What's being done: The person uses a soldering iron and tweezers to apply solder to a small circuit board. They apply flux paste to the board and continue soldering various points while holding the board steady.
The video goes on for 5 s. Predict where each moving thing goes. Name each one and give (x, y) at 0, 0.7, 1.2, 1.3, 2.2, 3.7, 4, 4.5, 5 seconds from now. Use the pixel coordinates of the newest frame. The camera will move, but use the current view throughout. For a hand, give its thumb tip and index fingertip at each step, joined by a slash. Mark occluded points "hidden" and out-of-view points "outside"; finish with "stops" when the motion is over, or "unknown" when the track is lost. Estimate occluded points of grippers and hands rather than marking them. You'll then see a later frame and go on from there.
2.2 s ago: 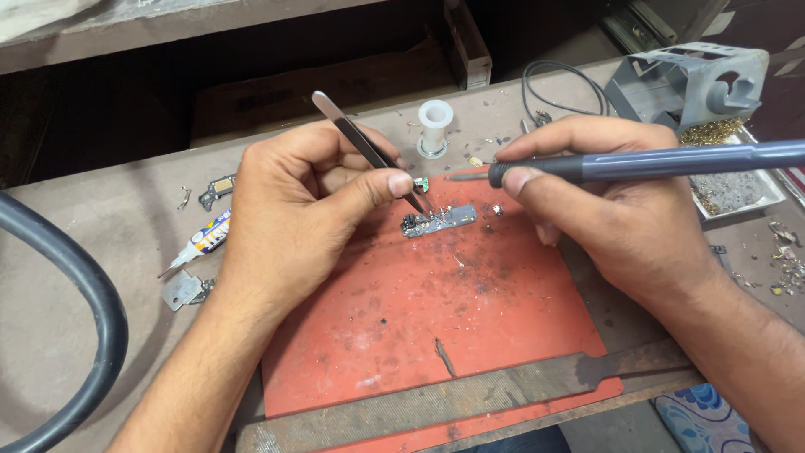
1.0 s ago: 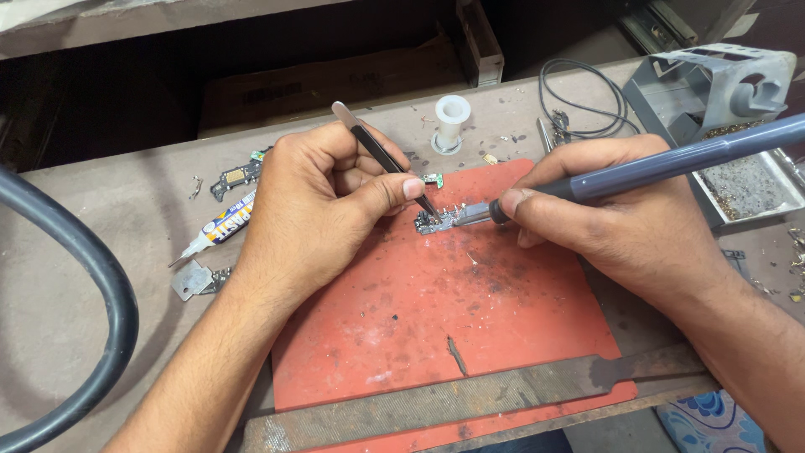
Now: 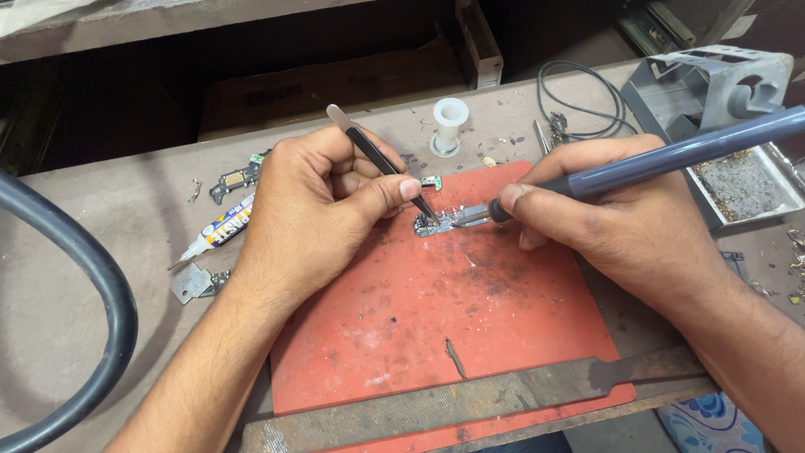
black tweezers with silver end: (382, 162) (378, 160) (377, 160) (375, 160) (379, 162) (669, 29) (702, 32) (716, 34) (722, 32)
blue soldering iron: (631, 169) (629, 167) (628, 167) (628, 168) (630, 165) outside outside outside outside
left hand: (411, 183)/(401, 174) (407, 183)/(397, 174) (408, 182)/(395, 173) (406, 183)/(394, 174) (406, 183)/(397, 174) (714, 51)/(701, 11) (707, 63)/(701, 29) (706, 67)/(699, 33) (713, 67)/(715, 29)
right hand: (514, 199)/(514, 211) (506, 196)/(508, 210) (507, 197)/(507, 206) (508, 198)/(505, 205) (509, 196)/(510, 208) outside outside/(804, 100) (791, 138)/(801, 125) (799, 138)/(804, 127)

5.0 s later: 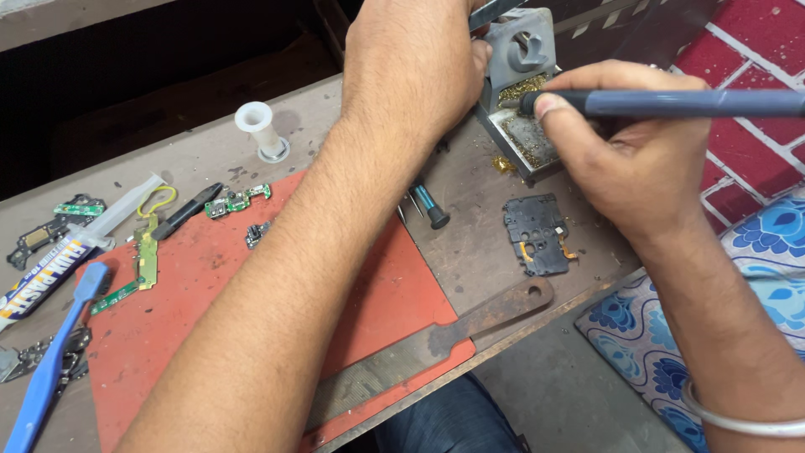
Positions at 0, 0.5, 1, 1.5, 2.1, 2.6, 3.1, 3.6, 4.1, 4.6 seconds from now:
black tweezers with silver end: (483, 15) (487, 18) (489, 21) (484, 21) (283, 28) (246, 137) (232, 142) stops
blue soldering iron: (652, 104) (663, 106) (659, 110) (654, 109) (686, 94) (494, 97) (471, 107) (473, 112) stops
white plastic solder wire spool: (262, 131) (262, 131) (262, 131) (262, 131) (262, 131) (285, 139) stops
left hand: (485, 48)/(478, 13) (491, 53)/(492, 11) (496, 53)/(493, 9) (491, 54)/(486, 14) (317, 55)/(296, 32) (287, 156)/(278, 129) (283, 152)/(281, 143) (284, 152)/(276, 137) stops
right hand: (551, 103)/(555, 93) (562, 93)/(562, 89) (564, 91)/(568, 89) (561, 94)/(564, 88) (639, 69)/(616, 83) (417, 101)/(427, 122) (405, 112)/(416, 130) (406, 120)/(412, 134) stops

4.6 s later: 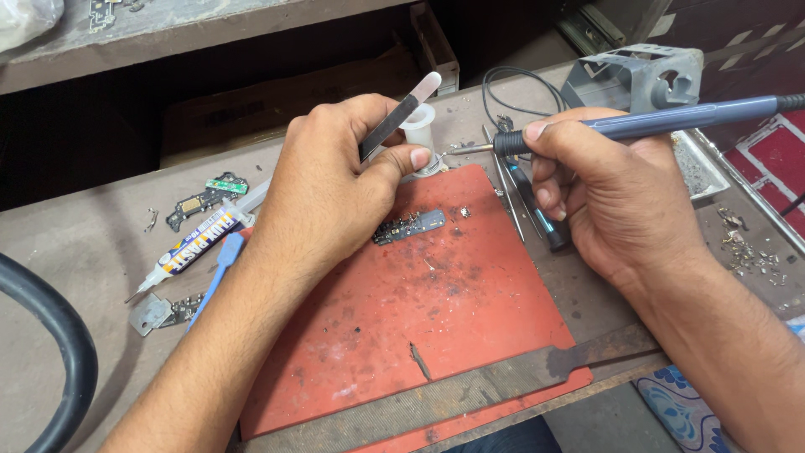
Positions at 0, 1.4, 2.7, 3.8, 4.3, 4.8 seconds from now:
black tweezers with silver end: (376, 137) (380, 138) (379, 137) (358, 138) (328, 95) (342, 149)
blue soldering iron: (619, 127) (616, 129) (616, 130) (624, 130) (624, 135) (610, 148)
white plastic solder wire spool: (419, 138) (420, 139) (419, 139) (392, 136) (380, 137) (380, 137)
left hand: (420, 151)/(414, 134) (420, 152)/(412, 140) (419, 150)/(414, 137) (396, 147)/(385, 129) (359, 119)/(345, 102) (373, 172)/(360, 178)
right hand: (541, 132)/(541, 141) (539, 135)/(539, 145) (539, 137)/(536, 146) (545, 132)/(542, 138) (546, 138)/(539, 142) (530, 155)/(518, 147)

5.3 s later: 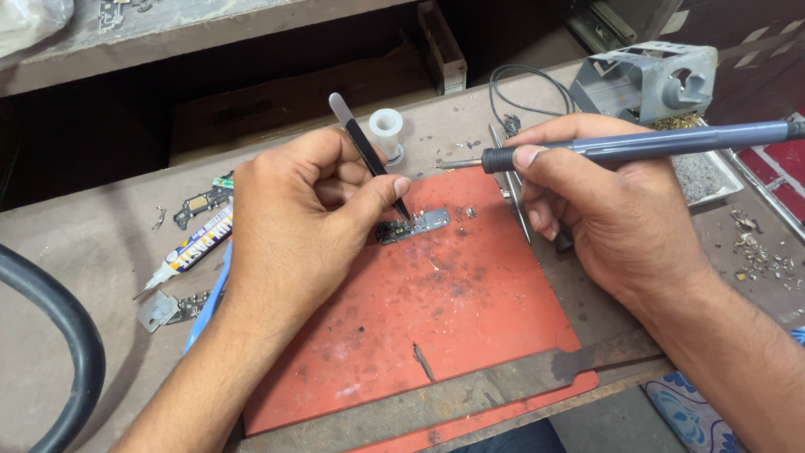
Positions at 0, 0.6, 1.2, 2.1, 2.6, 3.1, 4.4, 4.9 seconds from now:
black tweezers with silver end: (369, 155) (347, 159) stops
blue soldering iron: (616, 147) (586, 186) (577, 193) (575, 193) stops
left hand: (396, 180)/(371, 192) (376, 172)/(364, 180) (375, 172)/(363, 182) (373, 172)/(362, 181) stops
right hand: (530, 159)/(519, 151) (495, 223)/(484, 209) (485, 226)/(475, 211) (485, 228)/(475, 212) stops

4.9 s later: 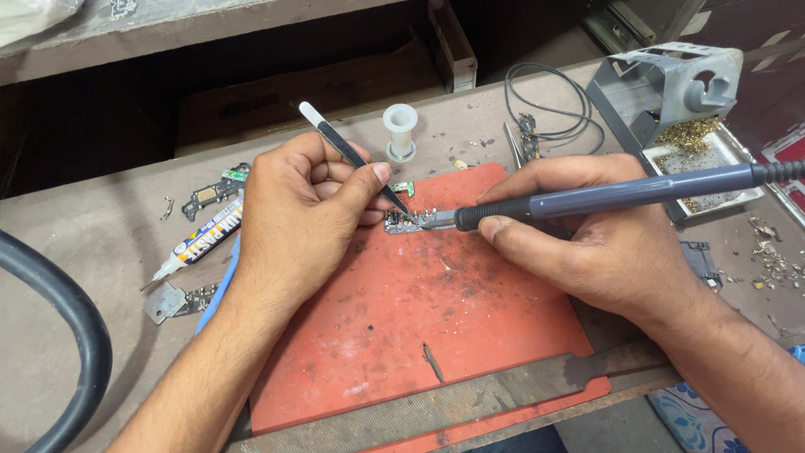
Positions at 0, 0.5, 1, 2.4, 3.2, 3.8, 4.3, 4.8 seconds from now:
black tweezers with silver end: (357, 161) (356, 162) (351, 159) (353, 137) (363, 155) (367, 154) (362, 153) (360, 154)
blue soldering iron: (590, 198) (590, 199) (598, 196) (635, 184) (610, 194) (608, 196) (606, 195) (598, 202)
left hand: (382, 168)/(370, 175) (379, 168)/(369, 176) (376, 164)/(370, 166) (376, 146)/(366, 142) (388, 160)/(379, 171) stops
right hand: (494, 229)/(491, 213) (494, 229)/(490, 216) (500, 222)/(495, 208) (521, 192)/(514, 179) (507, 210)/(495, 195) (506, 212)/(494, 196) (503, 212)/(494, 196) (497, 224)/(492, 207)

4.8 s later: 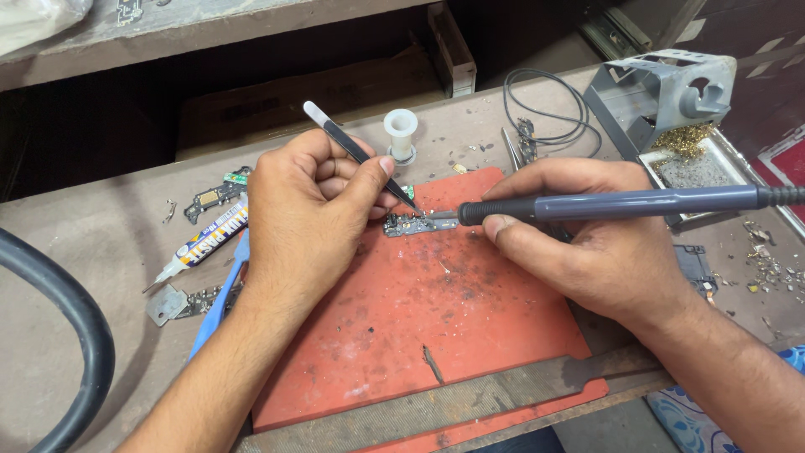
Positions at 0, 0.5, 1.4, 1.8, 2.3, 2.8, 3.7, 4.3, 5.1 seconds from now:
blue soldering iron: (596, 204) (608, 201) (611, 197) (611, 196) (609, 198) (609, 197) (601, 212) (602, 212) (622, 203)
left hand: (385, 160)/(377, 173) (384, 161)/(375, 173) (390, 160)/(381, 167) (387, 159)/(381, 165) (387, 158)/(377, 166) (389, 161)/(380, 173) (387, 162)/(381, 170) (386, 162)/(381, 165) (375, 152)/(372, 153)
right hand: (497, 226)/(491, 209) (507, 215)/(497, 204) (508, 209)/(499, 197) (507, 209)/(497, 198) (508, 210)/(497, 196) (508, 211)/(497, 198) (502, 230)/(493, 211) (503, 232)/(492, 210) (517, 217)/(506, 203)

